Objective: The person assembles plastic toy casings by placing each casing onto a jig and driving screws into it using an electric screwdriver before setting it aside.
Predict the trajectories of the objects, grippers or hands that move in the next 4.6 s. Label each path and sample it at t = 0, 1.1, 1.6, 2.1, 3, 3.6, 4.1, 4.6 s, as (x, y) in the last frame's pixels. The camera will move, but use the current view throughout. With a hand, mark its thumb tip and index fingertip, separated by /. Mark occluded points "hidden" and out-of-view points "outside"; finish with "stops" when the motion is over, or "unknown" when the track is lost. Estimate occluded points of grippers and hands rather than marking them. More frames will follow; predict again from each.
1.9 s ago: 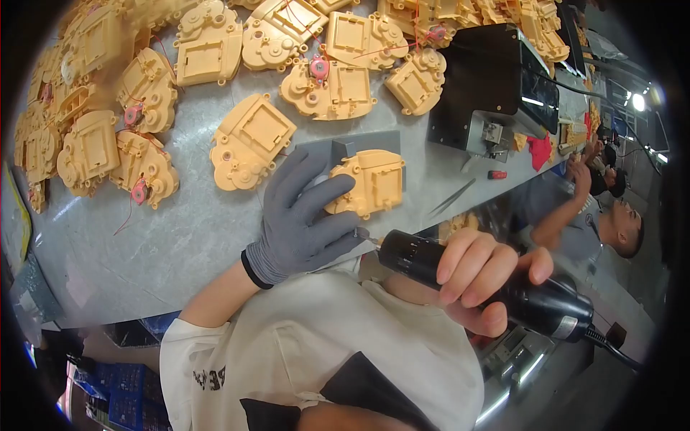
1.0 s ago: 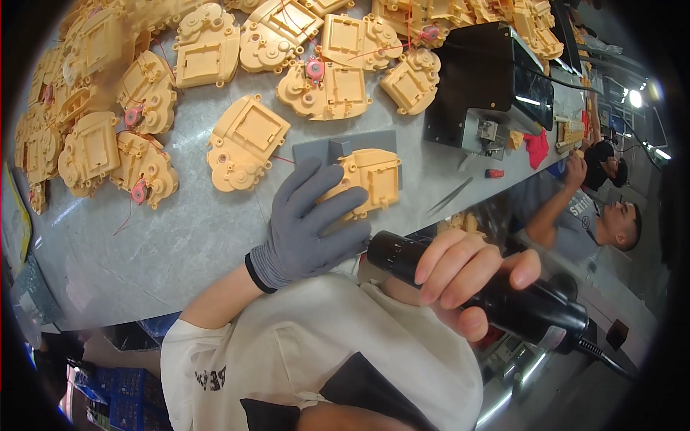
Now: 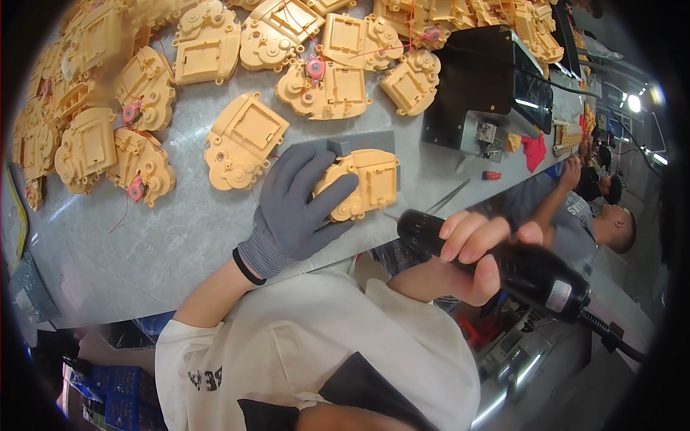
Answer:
black electric screwdriver: (494, 262) (496, 265) (488, 268) (496, 253) (468, 309) (435, 306) (566, 228) (509, 276)
left hand: (341, 220)/(351, 178) (340, 219)/(351, 177) (341, 220)/(350, 177) (335, 216)/(342, 173) (349, 221)/(351, 165) (347, 219)/(356, 168) (342, 213)/(348, 165) (346, 211)/(340, 152)
right hand: (485, 267)/(532, 225) (476, 262)/(531, 226) (460, 262)/(509, 236) (472, 247)/(516, 222) (427, 310)/(498, 291) (380, 289)/(435, 280) (572, 213)/(594, 204) (487, 269)/(541, 240)

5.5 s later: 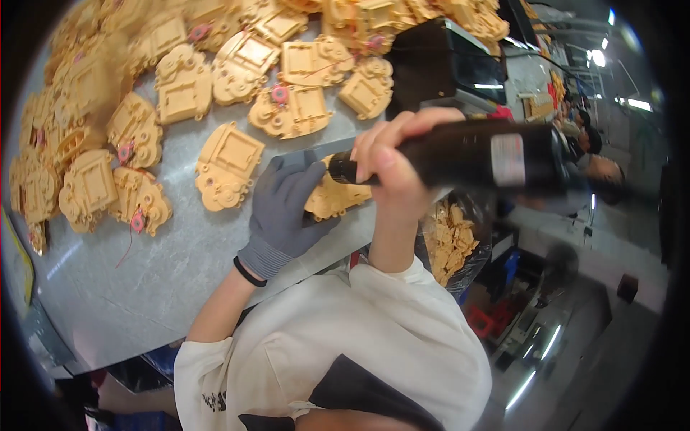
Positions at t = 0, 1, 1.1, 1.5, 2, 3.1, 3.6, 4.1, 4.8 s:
black electric screwdriver: (453, 157) (524, 153) (523, 152) (522, 149) (523, 144) (471, 245) (465, 244) (527, 154) (449, 261)
yellow plastic toy casing: (336, 190) (182, 362) hidden hidden hidden hidden hidden hidden hidden
yellow plastic toy casing: (229, 166) (229, 166) (229, 166) (275, 180) (347, 183) (341, 190) (341, 187) stops
left hand: (329, 219)/(321, 165) (183, 373)/(179, 370) (155, 372)/(139, 371) (285, 197)/(281, 133) (341, 203)/(368, 154) (332, 228)/(320, 163) (326, 217)/(326, 165) (325, 223)/(306, 158) (334, 222)/(331, 170)
right hand: (386, 159)/(424, 126) (515, 127)/(535, 123) (512, 126)/(532, 121) (517, 127)/(532, 122) (515, 122)/(531, 118) (430, 235)/(479, 206) (413, 233)/(462, 211) (521, 128)/(545, 127) (402, 262)/(457, 232)

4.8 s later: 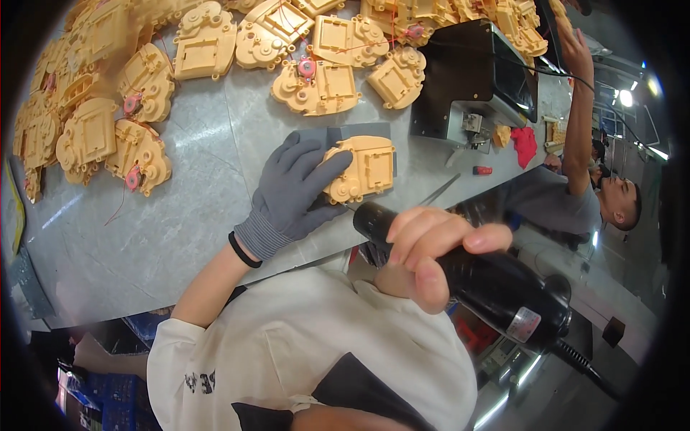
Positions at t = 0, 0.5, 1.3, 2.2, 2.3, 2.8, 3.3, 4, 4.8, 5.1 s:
black electric screwdriver: (464, 272) (455, 268) (531, 200) (481, 170) (480, 156) (438, 216) (441, 187) (506, 213) (473, 234) (470, 227)
yellow plastic toy casing: (357, 169) (351, 169) (352, 169) (359, 172) (359, 171) (361, 167) (361, 167) (151, 338) hidden hidden
yellow plastic toy casing: (139, 155) (139, 155) (139, 155) (139, 155) (139, 155) (139, 155) (139, 155) (139, 155) (318, 177) (364, 166)
left hand: (340, 209)/(346, 153) (332, 203)/(337, 152) (341, 203)/(335, 149) (345, 207)/(335, 142) (348, 207)/(338, 143) (359, 173)/(344, 121) (361, 185)/(346, 122) (145, 344)/(141, 337) (313, 181)/(306, 147) (343, 163)/(364, 133)
right hand: (411, 264)/(478, 241) (375, 240)/(428, 221) (520, 181)/(550, 168) (427, 138)/(485, 121) (434, 130)/(488, 111) (414, 206)/(498, 185) (437, 181)/(500, 159) (527, 209)/(538, 189) (461, 222)/(500, 197) (457, 213)/(492, 192)

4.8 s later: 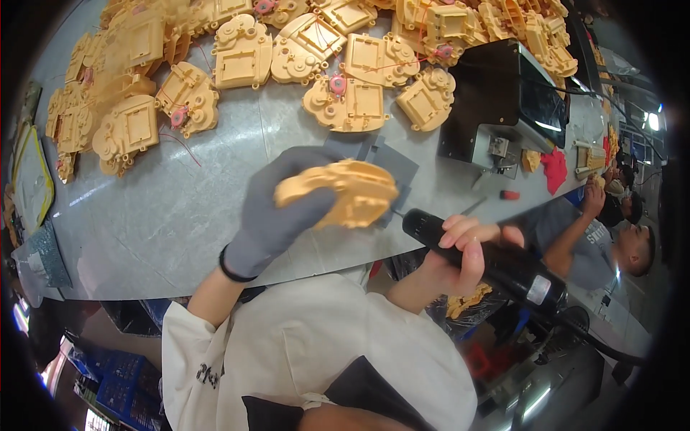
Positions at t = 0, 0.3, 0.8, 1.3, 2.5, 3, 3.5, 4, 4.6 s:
black electric screwdriver: (485, 260) (483, 253) (578, 224) (527, 268) (562, 208) (487, 275) (474, 261) (577, 242) (464, 302)
yellow plastic toy casing: (339, 194) (386, 186) (379, 182) (368, 181) (362, 182) (362, 181) (361, 178) (369, 184) (372, 180)
left hand: (333, 197)/(332, 164) (367, 181)/(388, 153) (357, 217)/(377, 169) (352, 210)/(344, 164) (344, 212)/(343, 166) (352, 213)/(348, 164) (351, 215)/(349, 165) (343, 214)/(348, 165) (346, 216)/(356, 164)
right hand: (474, 247)/(516, 225) (472, 238)/(509, 218) (579, 205)/(599, 208) (529, 253)/(569, 236) (556, 183)/(577, 182) (457, 268)/(529, 239) (428, 244)/(486, 229) (578, 221)/(599, 211) (419, 302)/(487, 285)

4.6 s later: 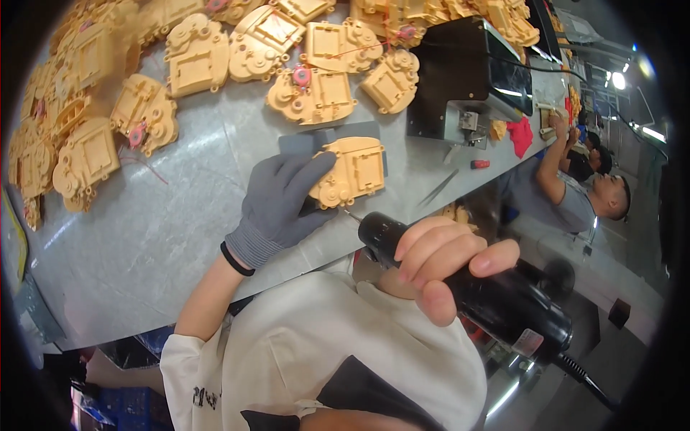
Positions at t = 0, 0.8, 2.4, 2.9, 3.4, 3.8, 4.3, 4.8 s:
black electric screwdriver: (466, 282) (443, 268) (489, 187) (481, 168) (501, 160) (533, 192) (557, 247) (537, 248)
right hand: (420, 289)/(486, 262) (402, 262)/(458, 234) (419, 152)/(478, 85) (382, 136)/(440, 104) (470, 142)/(498, 94) (539, 185)/(562, 153) (561, 246)/(590, 226) (535, 251)/(569, 224)

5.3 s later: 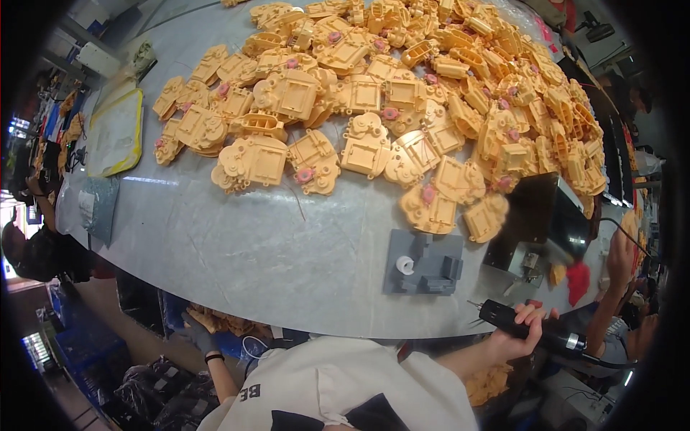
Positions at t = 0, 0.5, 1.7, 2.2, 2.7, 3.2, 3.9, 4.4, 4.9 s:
black electric screwdriver: (533, 329) (523, 347) (549, 360) (586, 310) (550, 342) (561, 317) (562, 315) (513, 329) (511, 323)
yellow plastic toy casing: (250, 164) (251, 162) (442, 264) (424, 272) (427, 273) (429, 274) (432, 272) stops
left hand: (179, 314)/(164, 325) (255, 184)/(261, 138) (426, 317)/(461, 254) (406, 292)/(441, 250) (403, 297)/(421, 254) (407, 292)/(425, 252) (406, 292)/(428, 251) (411, 293)/(431, 252) (410, 296)/(431, 254)
right hand: (540, 324)/(556, 309) (519, 334)/(541, 321) (555, 345)/(576, 338) (586, 287)/(602, 284) (553, 321)/(578, 315) (557, 299)/(578, 290) (559, 299)/(581, 289) (497, 317)/(534, 307) (500, 316)/(538, 301)

